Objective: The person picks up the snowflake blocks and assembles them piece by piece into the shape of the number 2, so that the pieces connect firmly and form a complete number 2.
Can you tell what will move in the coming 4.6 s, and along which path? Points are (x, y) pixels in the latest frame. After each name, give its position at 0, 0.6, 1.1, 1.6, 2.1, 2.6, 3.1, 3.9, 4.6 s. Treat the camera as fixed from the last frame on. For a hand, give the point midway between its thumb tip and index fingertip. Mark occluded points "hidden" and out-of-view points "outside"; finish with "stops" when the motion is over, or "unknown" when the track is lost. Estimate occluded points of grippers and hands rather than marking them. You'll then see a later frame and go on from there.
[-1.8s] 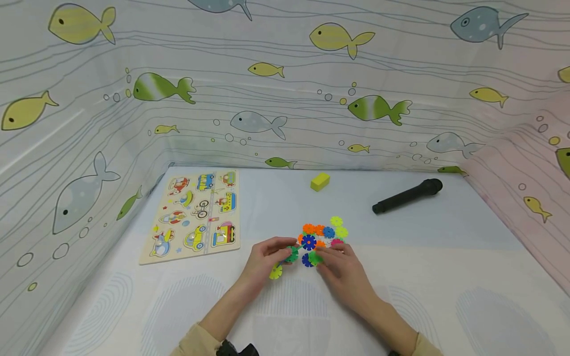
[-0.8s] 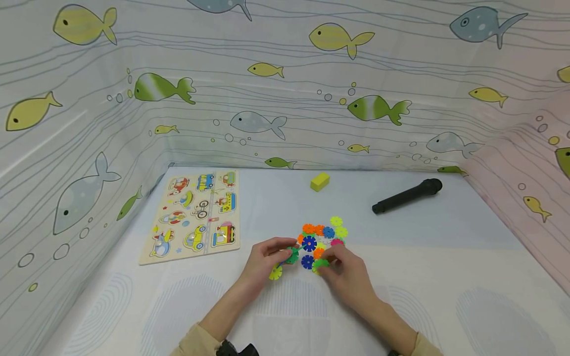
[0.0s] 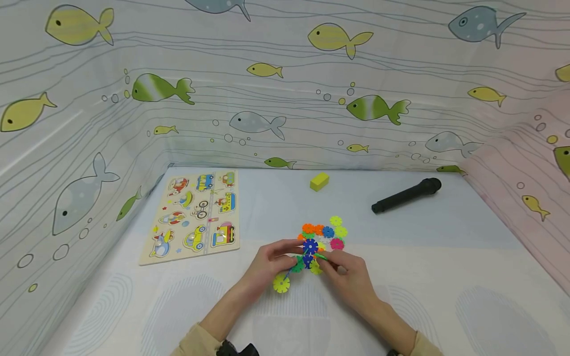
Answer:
chain of joined snowflake blocks: (297, 264) (295, 265) (296, 267) (294, 266) (292, 268) (294, 264) (290, 258) (287, 256) (285, 255)
green snowflake block: (322, 257) (323, 250) (323, 252) (322, 254) (320, 256) (321, 254) (317, 250) (313, 245) (312, 243)
yellow snowflake block: (316, 267) (316, 267) (316, 267) (316, 267) (316, 267) (316, 267) (316, 267) (322, 261) (321, 253)
right hand: (313, 264) (318, 258) (319, 258) (319, 261) (316, 264) (315, 261) (313, 265) (315, 264) (319, 251)

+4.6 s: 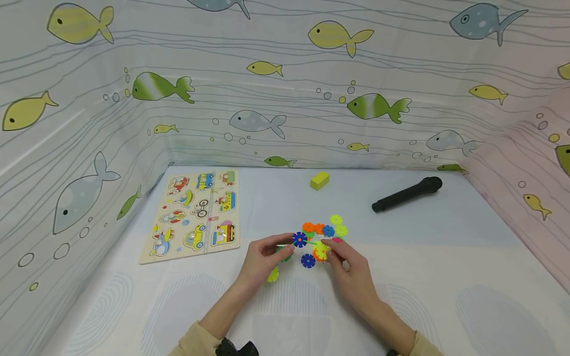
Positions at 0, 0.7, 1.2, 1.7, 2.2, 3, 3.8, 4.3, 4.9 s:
yellow snowflake block: (321, 252) (322, 251) (321, 253) (320, 257) (320, 258) (320, 252) (313, 239) stops
dark blue snowflake block: (307, 260) (307, 260) (307, 260) (307, 260) (307, 260) (307, 260) (314, 268) (319, 269) (323, 255)
right hand: (319, 250) (320, 249) (318, 252) (316, 255) (316, 257) (321, 248) (304, 271) (308, 273) (313, 262)

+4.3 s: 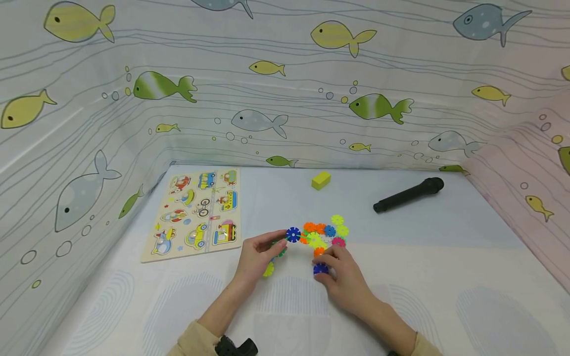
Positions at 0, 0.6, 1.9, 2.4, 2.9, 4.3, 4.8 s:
green snowflake block: (304, 236) (305, 238) (308, 238) (304, 236) (304, 244) stops
yellow snowflake block: (314, 239) (315, 241) (319, 239) (315, 238) (315, 249) (313, 255) (316, 254)
dark blue snowflake block: (321, 269) (324, 255) (329, 252) (322, 251) (318, 263) stops
right hand: (309, 273) (314, 262) (318, 258) (315, 260) (310, 272) (309, 263) (310, 263)

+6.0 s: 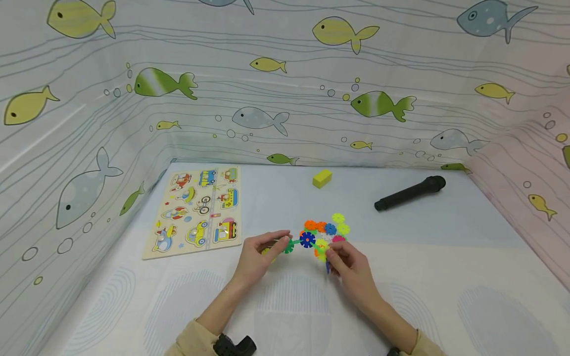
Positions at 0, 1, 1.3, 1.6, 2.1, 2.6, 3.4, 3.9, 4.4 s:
chain of joined snowflake blocks: (288, 246) (294, 221) (294, 218) (287, 211) (276, 215) (275, 218) (276, 222) (276, 224) (280, 225)
green snowflake block: (316, 246) (320, 236) (319, 235) (311, 229) (305, 226) (304, 228) (303, 232) (304, 232) (307, 235)
yellow snowflake block: (324, 254) (324, 245) (323, 246) (315, 239) (310, 235) (310, 237) (310, 239) (310, 240) (313, 243)
dark blue snowflake block: (329, 266) (322, 259) (325, 257) hidden hidden hidden hidden hidden (311, 252)
orange snowflake block: (318, 254) (318, 254) (318, 254) (318, 254) (317, 268) (316, 270) (306, 270) stops
left hand: (283, 239) (310, 255) (320, 253) (311, 245) (306, 242) (306, 244) (307, 248) (307, 250) (310, 253)
right hand: (321, 254) (324, 249) (322, 250) (316, 254) (316, 266) (316, 271) (307, 271) stops

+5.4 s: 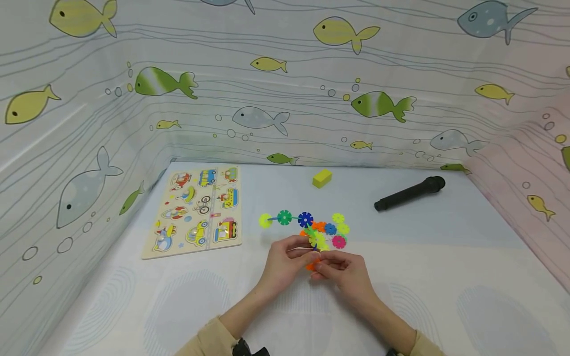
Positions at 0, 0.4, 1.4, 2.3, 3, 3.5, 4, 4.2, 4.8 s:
chain of joined snowflake blocks: (284, 218) (277, 226) (267, 226) (268, 225) (269, 232) (274, 236) (278, 237) (276, 237) (272, 235)
green snowflake block: (311, 230) (304, 232) (296, 227) (296, 226) (296, 224) (300, 227) (305, 230) (302, 229) (298, 226)
yellow snowflake block: (317, 239) (312, 239) (305, 233) (305, 232) (307, 226) (312, 230) (315, 234) (313, 233) (309, 228)
orange snowflake block: (313, 266) (313, 264) (308, 256) (309, 255) (319, 246) (324, 248) (327, 252) (325, 250) (322, 245)
pink snowflake block: (338, 241) (338, 241) hidden (332, 254) (317, 258) (320, 261) (320, 262) (320, 264) (318, 259)
left hand: (312, 249) (313, 249) (304, 241) (306, 240) (308, 233) (313, 238) (317, 242) (316, 241) (311, 235)
right hand: (310, 262) (311, 261) (326, 251) (320, 257) (310, 266) (312, 272) (313, 272) (314, 268) (310, 255)

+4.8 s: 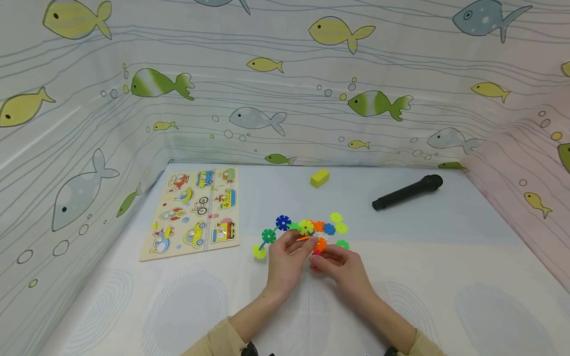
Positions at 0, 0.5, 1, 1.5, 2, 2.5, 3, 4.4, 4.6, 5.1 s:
chain of joined snowflake blocks: (269, 235) (268, 237) (271, 237) (273, 231) (280, 222) (275, 221) (273, 220) (279, 224) stops
green snowflake block: (295, 226) (295, 227) (300, 228) (301, 227) (308, 219) (302, 218) (300, 216) (306, 220) (305, 219) (309, 216)
yellow snowflake block: (306, 227) (306, 229) (310, 230) (311, 232) (318, 225) (311, 223) (310, 220) (317, 226) stops
green snowflake block: (343, 244) (343, 244) (343, 244) (343, 244) (343, 246) (344, 248) (340, 251) (306, 273) (305, 269) (305, 262)
left hand: (309, 235) (310, 237) (314, 240) (314, 241) (317, 250) (310, 248) (308, 246) (316, 252) stops
right hand: (308, 255) (307, 259) (306, 260) (314, 253) (319, 248) (335, 248) (330, 254) (303, 271) stops

